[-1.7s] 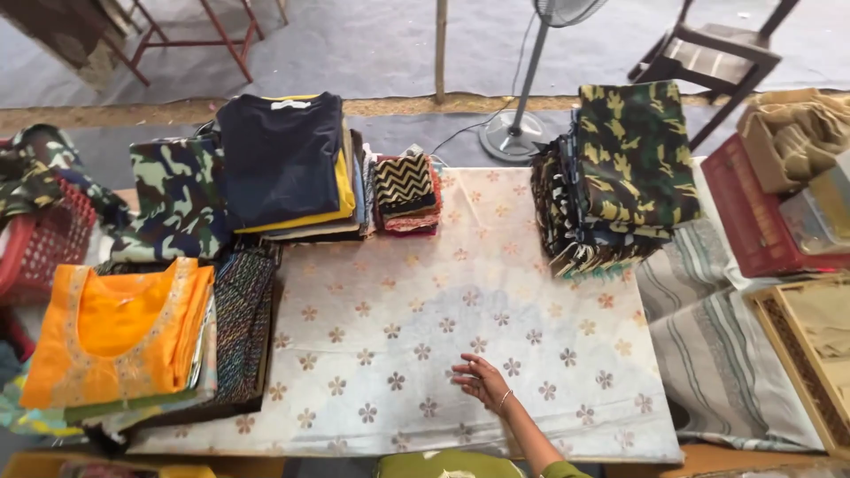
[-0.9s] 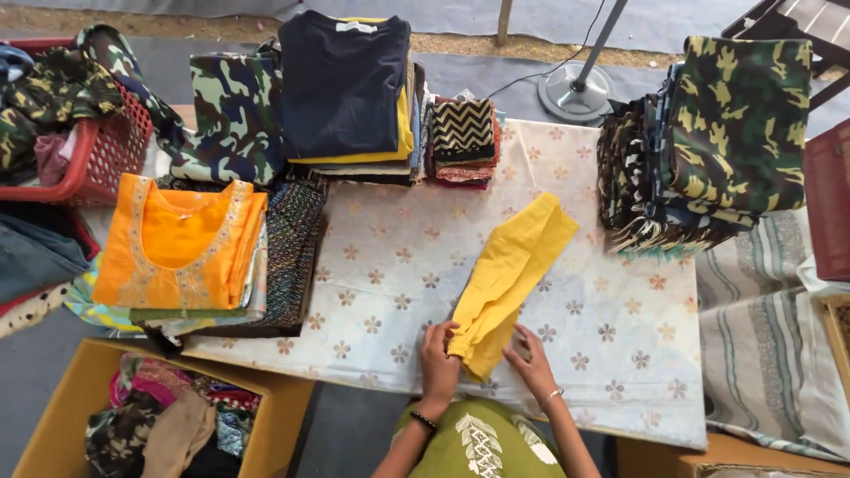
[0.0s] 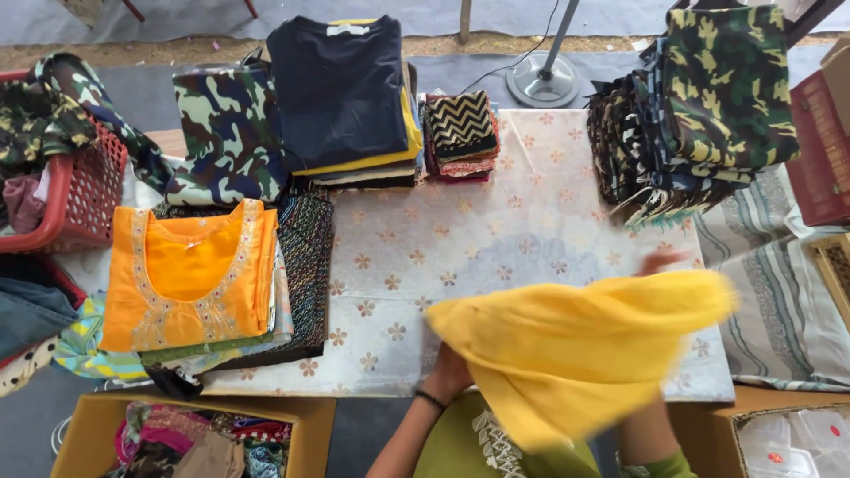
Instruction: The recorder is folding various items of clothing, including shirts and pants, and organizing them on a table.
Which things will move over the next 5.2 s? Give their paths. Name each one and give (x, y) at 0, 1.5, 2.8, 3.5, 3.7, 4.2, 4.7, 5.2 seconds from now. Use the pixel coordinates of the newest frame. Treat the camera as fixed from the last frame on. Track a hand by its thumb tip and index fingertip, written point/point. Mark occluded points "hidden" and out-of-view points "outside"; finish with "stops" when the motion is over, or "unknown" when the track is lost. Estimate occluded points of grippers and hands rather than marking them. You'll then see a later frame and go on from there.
yellow cargo pants: (571, 345) (539, 308) (550, 317) (545, 314) (534, 310) (534, 302) (539, 309) (545, 255)
left hand: (453, 309)/(458, 292) (444, 329)/(431, 320) (443, 319)/(423, 297) (437, 310)/(423, 299) (435, 306)/(422, 301) (432, 296)/(422, 296) (443, 307)/(424, 299) (413, 290)/(412, 280)
right hand: (635, 294)/(614, 263) (638, 343)/(632, 340) (655, 338)/(653, 339) (653, 338)/(657, 339) (649, 315)/(667, 308) (633, 265)/(623, 263) (620, 279)/(644, 282) (665, 256)/(665, 246)

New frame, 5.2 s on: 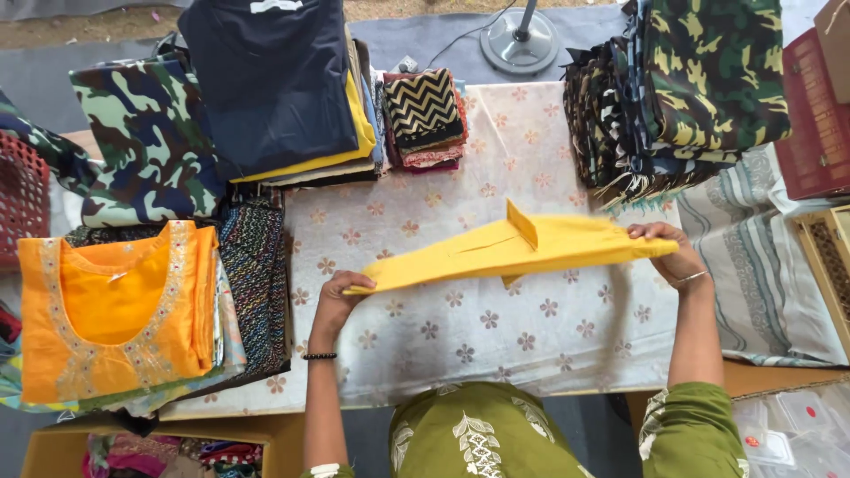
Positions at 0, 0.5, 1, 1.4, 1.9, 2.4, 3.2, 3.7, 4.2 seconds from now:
yellow cargo pants: (511, 248) (476, 263) (474, 273) (467, 291) (462, 288) (502, 278) (401, 269) (457, 282) (459, 288)
left hand: (374, 293)/(373, 283) (362, 304)/(357, 309) (367, 311)/(354, 312) (362, 304)/(346, 302) (356, 290)/(348, 293) (439, 282)/(433, 270) (463, 305)/(466, 280) (344, 310)/(373, 286) (323, 278)/(338, 278)
right hand: (637, 242)/(637, 231) (598, 272)/(595, 267) (587, 277)/(593, 273) (572, 260)/(589, 244) (560, 248)/(574, 237) (496, 268)/(477, 265) (399, 294)/(390, 267) (583, 293)/(579, 273) (567, 300)/(566, 299)

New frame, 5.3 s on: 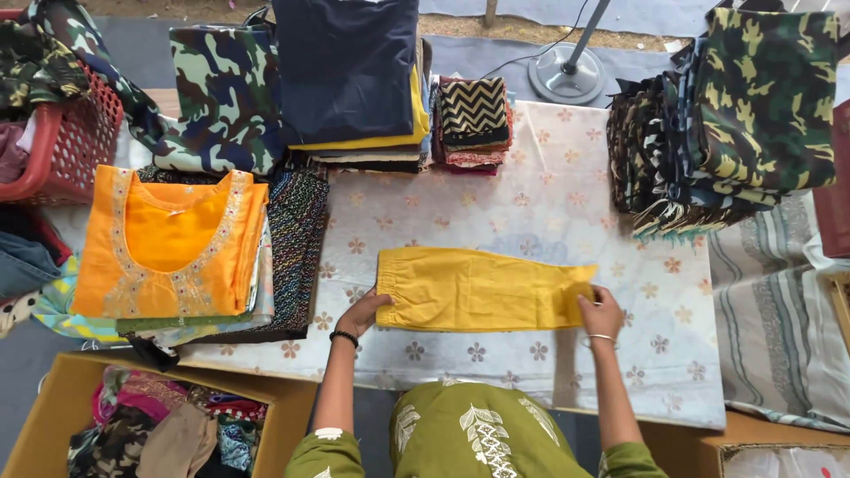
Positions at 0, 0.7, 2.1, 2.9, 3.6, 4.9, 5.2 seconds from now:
yellow cargo pants: (481, 291) (490, 291) (471, 281) (467, 284) (483, 246) (470, 105) (475, 109)
left hand: (395, 299)/(400, 283) (475, 304)/(467, 270) (430, 277)/(434, 272) (447, 301)/(438, 279) (460, 259)/(453, 238) (472, 110)/(469, 87) (473, 115)/(470, 89)
right hand: (579, 295)/(590, 287) (499, 291)/(493, 285) (522, 310)/(521, 301) (493, 298)/(493, 294) (510, 264)/(506, 253) (477, 110)/(478, 87) (473, 166)/(483, 143)

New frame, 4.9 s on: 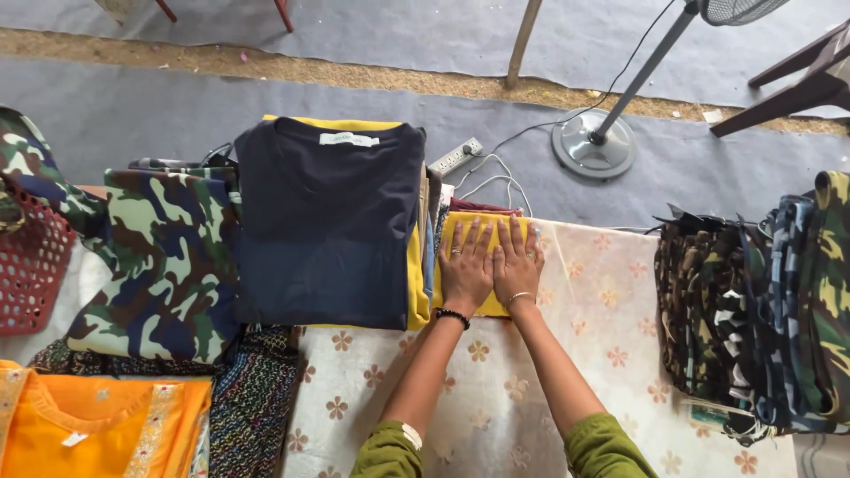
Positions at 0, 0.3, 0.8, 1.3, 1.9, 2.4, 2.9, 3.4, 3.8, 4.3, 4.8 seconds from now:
yellow cargo pants: (489, 263) (494, 263) (502, 252) stops
left hand: (491, 253)/(489, 225) (492, 254)/(490, 225) (491, 245)/(486, 216) outside outside outside outside outside outside outside (422, 445)/(422, 441)
right hand: (498, 250)/(500, 221) (489, 310)/(502, 284) (466, 436)/(478, 402) (470, 435)/(485, 399) (468, 425)/(484, 390) (458, 455)/(476, 423) outside outside outside outside outside

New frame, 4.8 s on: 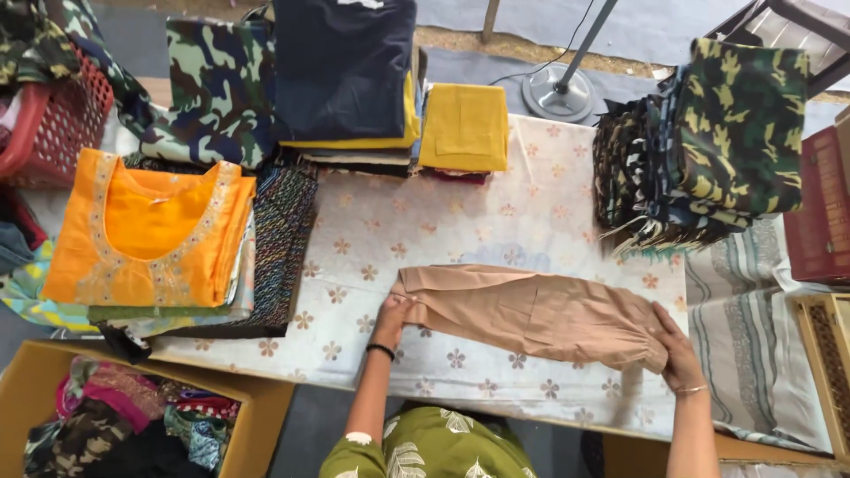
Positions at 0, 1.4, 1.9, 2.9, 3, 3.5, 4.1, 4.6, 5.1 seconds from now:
tan cargo pants: (531, 313) (526, 320) (527, 309) (524, 305) (520, 305) (524, 311) (514, 316) (518, 315) (519, 311)
left hand: (409, 295)/(409, 297) (389, 299)/(378, 301) (383, 297)/(373, 295) (398, 291)/(378, 283) (399, 289)/(382, 283) (407, 286)/(396, 284) (401, 289)/(391, 287) (401, 289)/(391, 285) (408, 287)/(398, 280)
right hand: (652, 329)/(661, 303) (635, 348)/(639, 341) (639, 341)/(646, 326) (625, 298)/(631, 281) (627, 298)/(633, 280) (635, 305)/(644, 291) (624, 324)/(625, 299) (631, 304)/(646, 287) (637, 297)/(649, 292)

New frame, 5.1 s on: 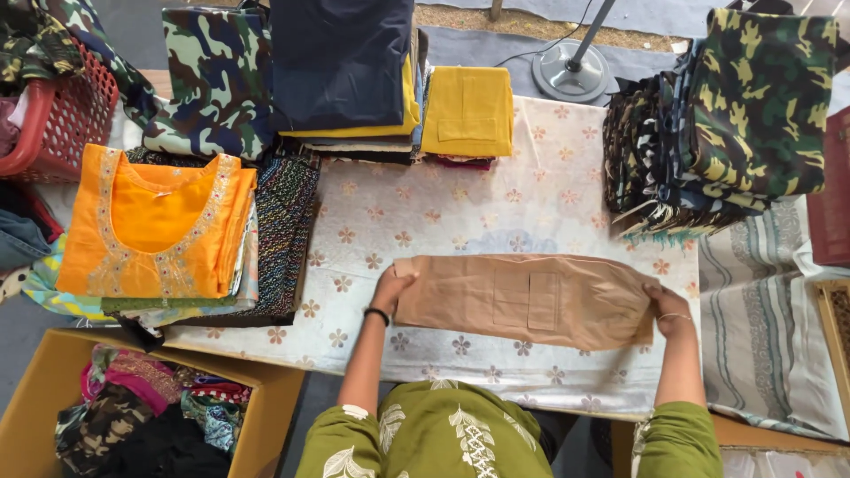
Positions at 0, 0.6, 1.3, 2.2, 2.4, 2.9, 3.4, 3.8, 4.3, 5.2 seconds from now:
tan cargo pants: (523, 299) (518, 272) (509, 288) (498, 297) (502, 297) (509, 278) (505, 283) (533, 284) (536, 283) (521, 302)
left hand: (411, 275)/(402, 268) (380, 284)/(392, 280) (380, 288)/(371, 298) (372, 279)/(369, 278) (385, 268)/(377, 278) (372, 251)/(377, 246) (401, 258)/(392, 248) (476, 271)/(484, 262) (463, 282)/(454, 280) (460, 302)/(452, 272)
right hand: (648, 284)/(660, 279) (665, 307)/(659, 298) (636, 312)/(644, 316) (611, 314)/(636, 306) (612, 295)/(634, 294) (646, 281)/(646, 276) (557, 293)/(562, 279) (527, 271)/(519, 270) (566, 295)/(575, 282) (598, 335)/(601, 334)

